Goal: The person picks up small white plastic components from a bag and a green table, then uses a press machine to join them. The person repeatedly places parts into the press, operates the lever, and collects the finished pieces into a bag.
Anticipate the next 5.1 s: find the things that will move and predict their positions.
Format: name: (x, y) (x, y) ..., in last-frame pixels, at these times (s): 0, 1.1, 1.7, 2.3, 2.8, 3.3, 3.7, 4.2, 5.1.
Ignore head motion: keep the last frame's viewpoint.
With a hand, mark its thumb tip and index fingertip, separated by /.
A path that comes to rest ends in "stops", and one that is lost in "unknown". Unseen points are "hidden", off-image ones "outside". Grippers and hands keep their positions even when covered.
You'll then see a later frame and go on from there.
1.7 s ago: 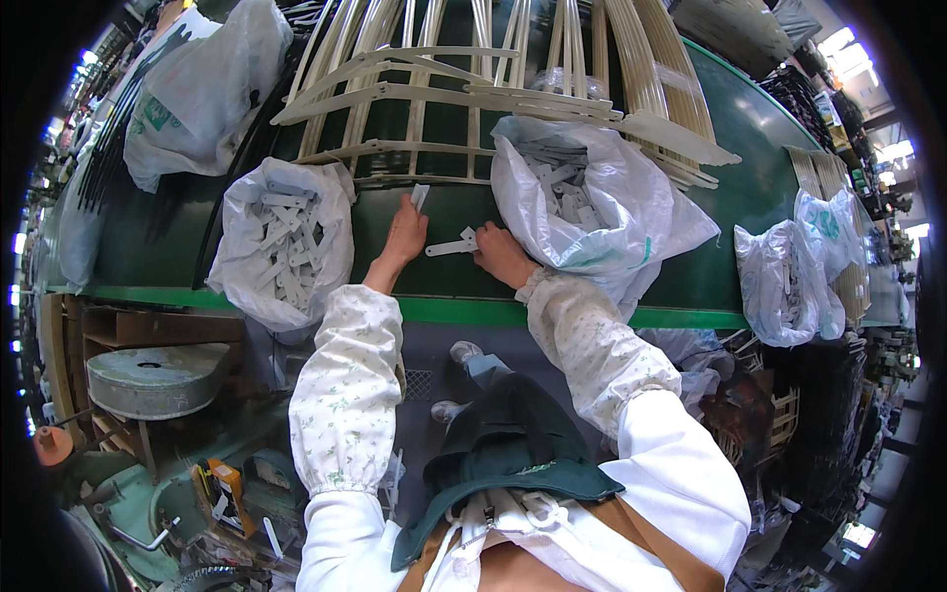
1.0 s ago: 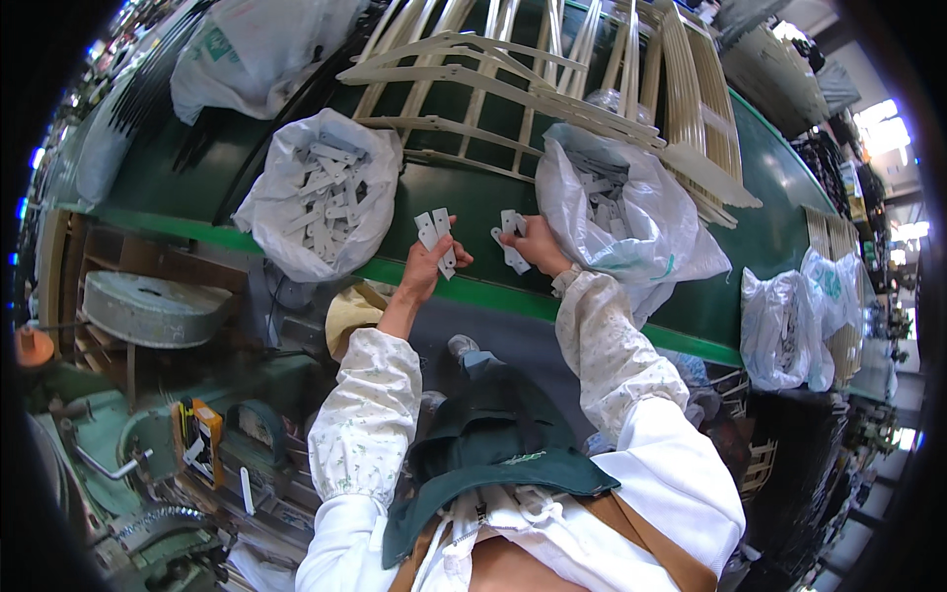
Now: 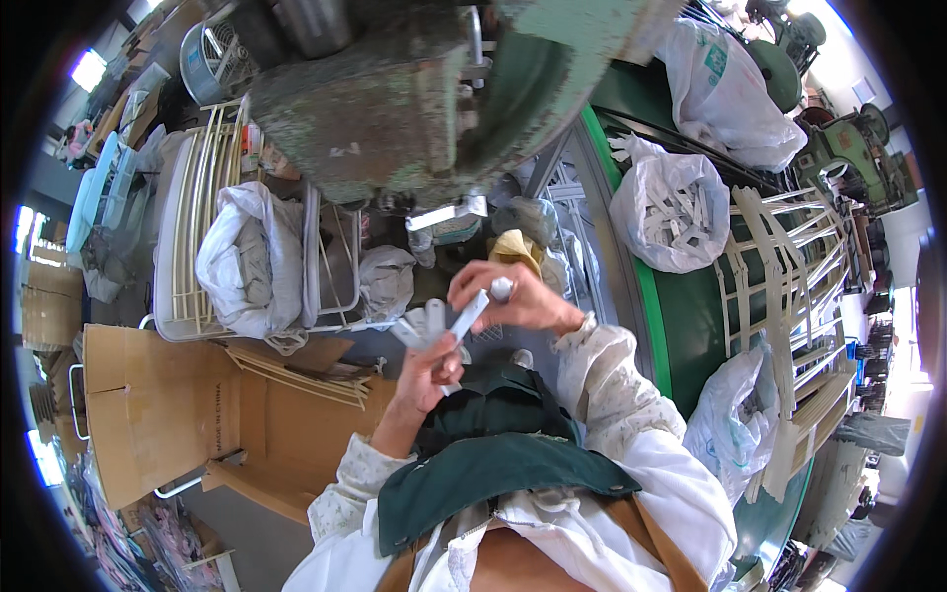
bunch of flat white strips: (423, 329) (354, 251) (360, 256) (357, 242) (363, 273) (378, 237) (379, 247) (366, 263) (365, 286)
bunch of rounded white strips: (500, 289) (468, 251) (470, 253) (484, 239) (525, 225) (452, 238) hidden hidden (468, 256)
white two-strip hinge: (469, 315) (412, 230) (419, 235) (425, 222) hidden hidden hidden hidden hidden
left hand: (441, 331)/(452, 339) (392, 244)/(394, 247) (393, 251)/(394, 256) (393, 247)/(398, 255) (395, 259)/(402, 255) (414, 227)/(415, 237) (385, 244)/(406, 255) (376, 261)/(388, 249) (374, 271)/(394, 272)
right hand: (475, 313)/(471, 297) (443, 255)/(440, 272) (443, 257)/(441, 274) (460, 253)/(456, 266) (516, 219)/(509, 210) (430, 228)/(427, 251) (460, 210)/(462, 190) (453, 209)/(456, 192) (440, 273)/(439, 262)

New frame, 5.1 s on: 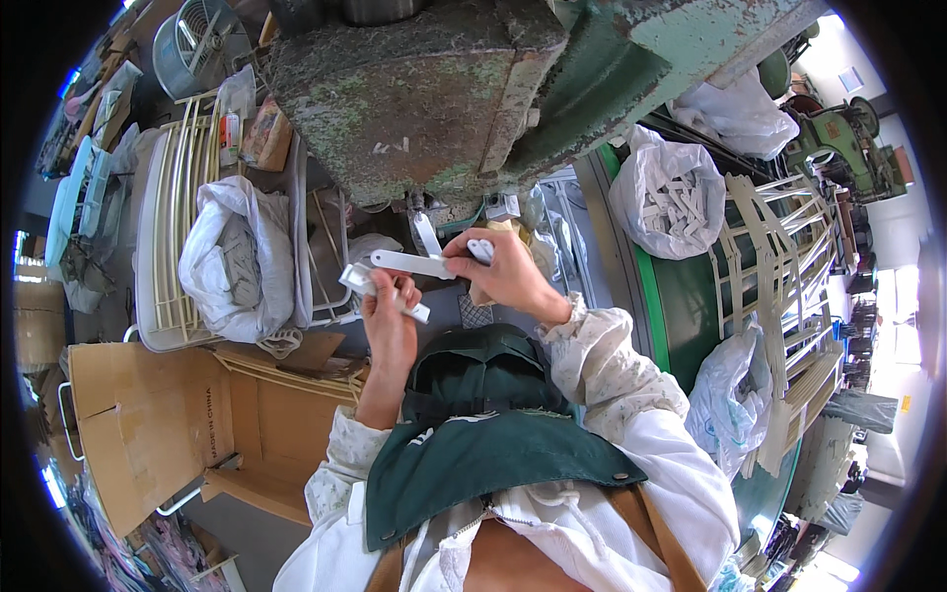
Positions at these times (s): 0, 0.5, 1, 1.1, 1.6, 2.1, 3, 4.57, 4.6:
bunch of flat white strips: (370, 286) (357, 255) (367, 234) (361, 238) (370, 241) (353, 246) (387, 243) (367, 261) (368, 261)
bunch of rounded white strips: (481, 250) (457, 250) (465, 241) (466, 246) (467, 248) (469, 245) (468, 222) hidden hidden
white two-strip hinge: hidden hidden hidden hidden hidden hidden (427, 218) (428, 247) (428, 247)
left hand: (379, 269)/(400, 268) (394, 253)/(404, 255) (404, 230)/(412, 236) (403, 230)/(410, 234) (406, 240)/(410, 244) (396, 240)/(399, 241) (424, 234)/(432, 235) (391, 257)/(399, 242) (391, 255)/(398, 241)
right hand: (452, 269)/(449, 257) (433, 255)/(443, 256) (438, 253)/(447, 268) (439, 253)/(448, 269) (441, 254)/(444, 269) (441, 250)/(440, 268) (443, 222)/(437, 217) (427, 210)/(426, 197) (427, 211)/(427, 195)

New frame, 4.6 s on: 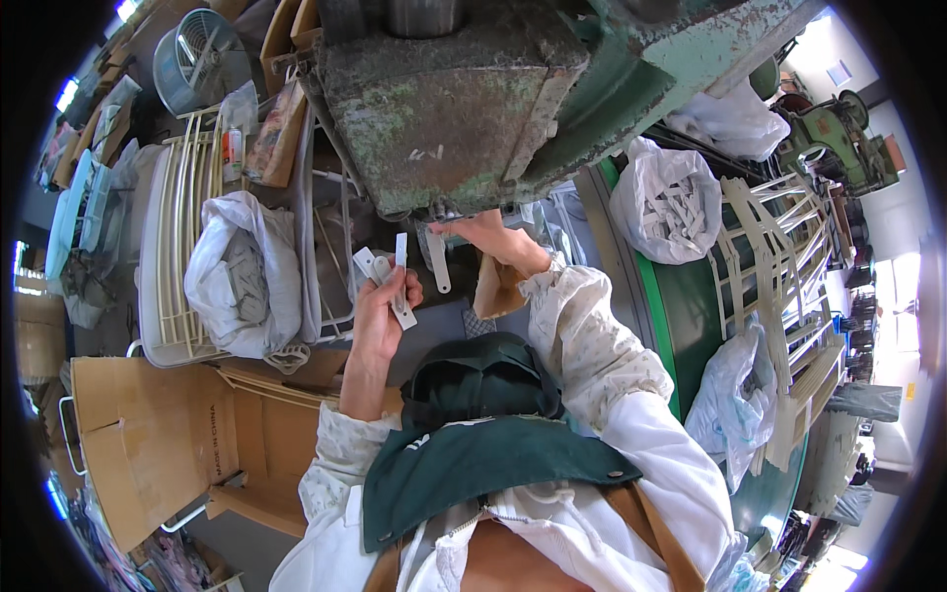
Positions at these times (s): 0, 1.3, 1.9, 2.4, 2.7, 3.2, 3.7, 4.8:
bunch of flat white strips: (379, 275) (370, 237) (436, 267) (389, 274) (399, 284) (402, 279) (404, 275) (394, 255)
bunch of rounded white strips: hidden (499, 250) (478, 246) hidden hidden hidden hidden hidden
white two-strip hinge: (438, 260) (444, 233) hidden hidden hidden hidden hidden hidden
white two-strip hinge: hidden hidden hidden (434, 261) (434, 261) (434, 261) (434, 261) (429, 241)
left hand: (402, 269)/(408, 255) (410, 250)/(413, 251) (465, 276)/(465, 272) (431, 273)/(434, 274) (425, 281)/(433, 277) (402, 275)/(414, 274) (409, 274)/(418, 290) (404, 255)/(410, 274)
right hand: (435, 226)/(434, 210) (468, 260)/(469, 275) (482, 229)/(462, 228) (454, 200)/(451, 191) (453, 200)/(452, 194) (435, 227)/(440, 230) (449, 241)/(452, 247) (452, 263)/(456, 284)

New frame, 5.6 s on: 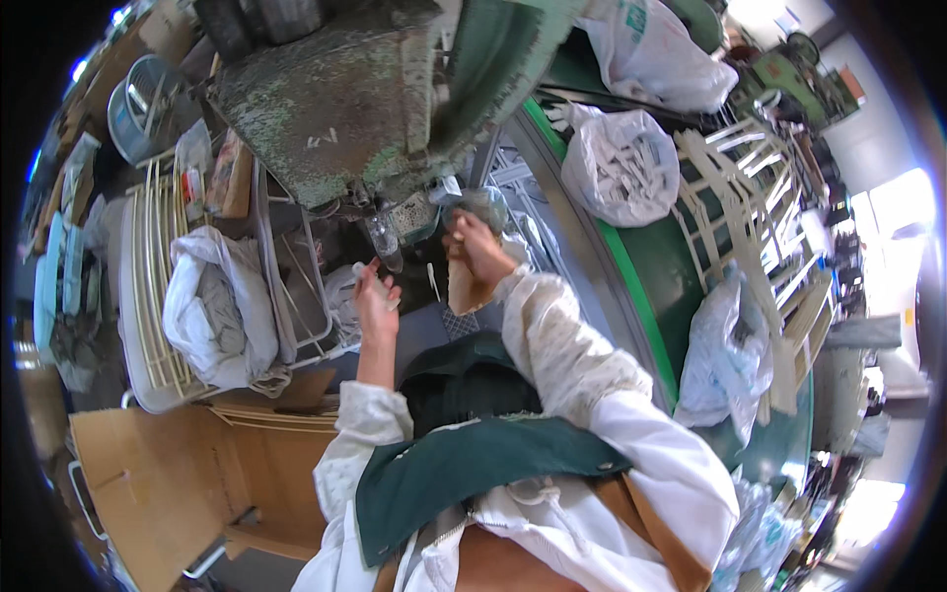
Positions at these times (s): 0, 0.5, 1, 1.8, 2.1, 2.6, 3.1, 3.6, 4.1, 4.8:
bunch of flat white strips: (363, 275) (410, 420) (447, 421) (411, 385) (394, 369) (305, 387) (223, 400) (218, 402) (226, 339) (379, 369)
white two-strip hinge: (432, 278) (432, 278) (432, 278) (481, 306) hidden hidden hidden hidden hidden hidden
handful of rounded white strips: hidden hidden hidden hidden hidden hidden hidden (237, 310) (225, 297) (435, 395)
left hand: (365, 270)/(373, 266) (415, 415)/(419, 416) (448, 416)/(446, 415) (415, 378)/(419, 382) (396, 363)/(397, 369) (224, 369)/(216, 387) (232, 377)/(230, 381) (212, 381)/(211, 384) (223, 326)/(229, 320) (393, 353)/(413, 358)
right hand: (462, 221)/(456, 218) (500, 317)/(501, 321) (443, 333)/(444, 330) (483, 303)/(483, 300) (642, 195)/(647, 192) (237, 320)/(231, 320) (257, 327)/(247, 334) (235, 313)/(231, 304) (217, 296)/(215, 307) (416, 392)/(414, 401)

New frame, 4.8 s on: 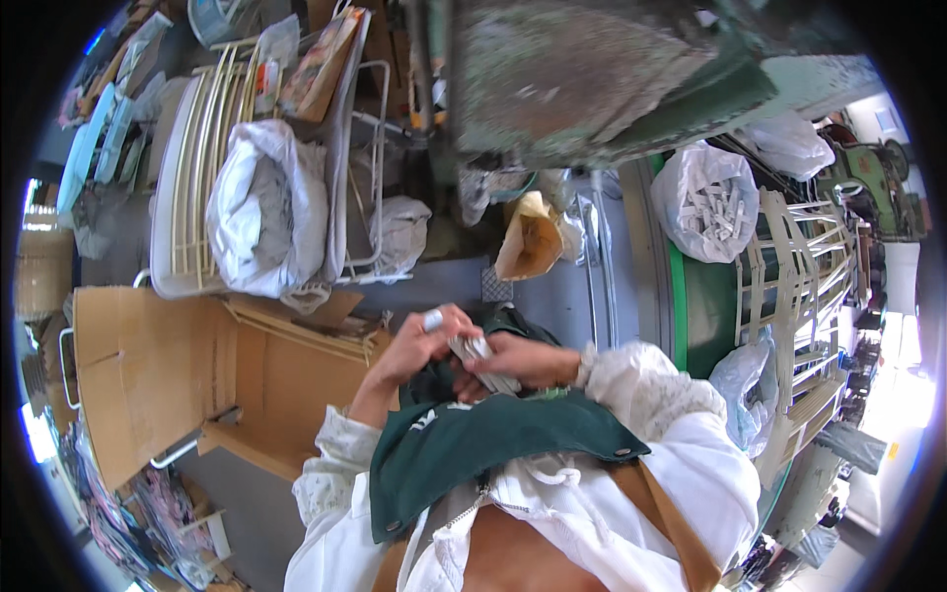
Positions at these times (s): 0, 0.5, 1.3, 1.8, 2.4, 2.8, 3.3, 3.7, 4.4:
bunch of flat white strips: (432, 320) (447, 241) (468, 232) (453, 311) (481, 356) (454, 244) (447, 202) (448, 191) (471, 191)
handful of rounded white strips: (481, 361) (521, 234) hidden hidden hidden hidden hidden (519, 178) (527, 214)
rounded white strip: hidden (482, 219) (491, 206) stops
left hand: (452, 308)/(470, 318) (484, 222)/(485, 240) (468, 205)/(488, 212) (472, 296)/(474, 292) (485, 389)/(494, 363) (452, 265)/(449, 255) (446, 219)/(451, 219) (445, 209)/(450, 208) (454, 204)/(463, 219)
right hand: (464, 354)/(456, 360) (510, 241)/(507, 228) (491, 156)/(491, 158) (486, 159)/(489, 161) (480, 157)/(488, 159) (487, 149)/(499, 154) (493, 177)/(505, 189) (491, 188)/(496, 196) (497, 221)/(501, 233)

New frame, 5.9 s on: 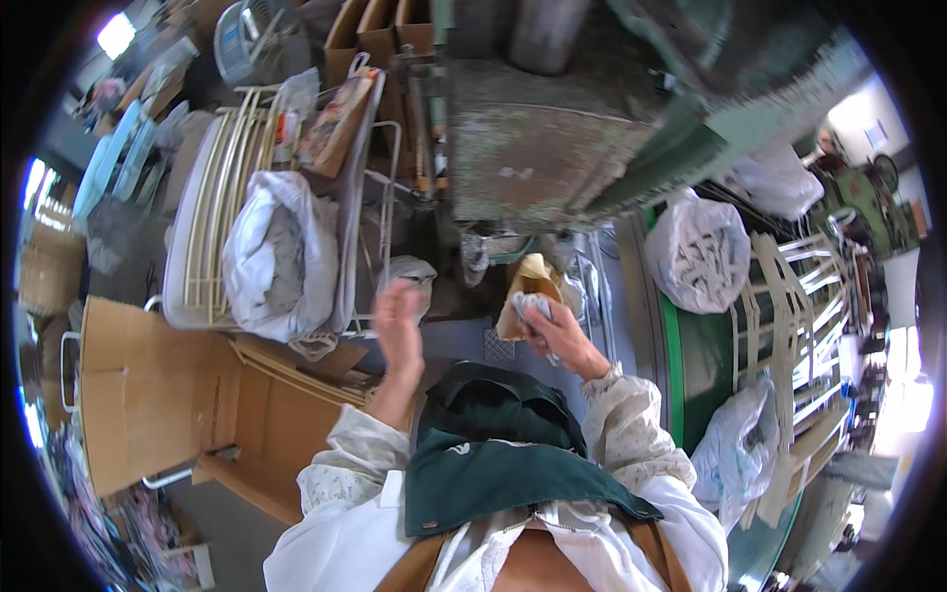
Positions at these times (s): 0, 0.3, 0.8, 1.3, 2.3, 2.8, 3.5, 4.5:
white woven sack of parts: (281, 258) (265, 265) (284, 244) (285, 254) (281, 243) (275, 240) (264, 236) (297, 397)
handful of rounded white strips: (533, 311) (453, 356) (491, 354) (368, 264) (332, 177) (325, 176) (305, 168) (347, 443)
left hand: (404, 293)/(401, 288) (276, 308)/(262, 322) (276, 304)/(273, 303) (293, 338)/(299, 342) (240, 280)/(241, 282) (290, 318)/(311, 311) (247, 288)/(246, 285) (316, 394)/(320, 361)
right hand: (527, 308)/(527, 323) (449, 366)/(460, 370) (473, 355)/(492, 371) (349, 278)/(358, 269) (318, 193)/(329, 190) (316, 195)/(323, 194) (292, 188)/(296, 182) (345, 474)/(354, 455)

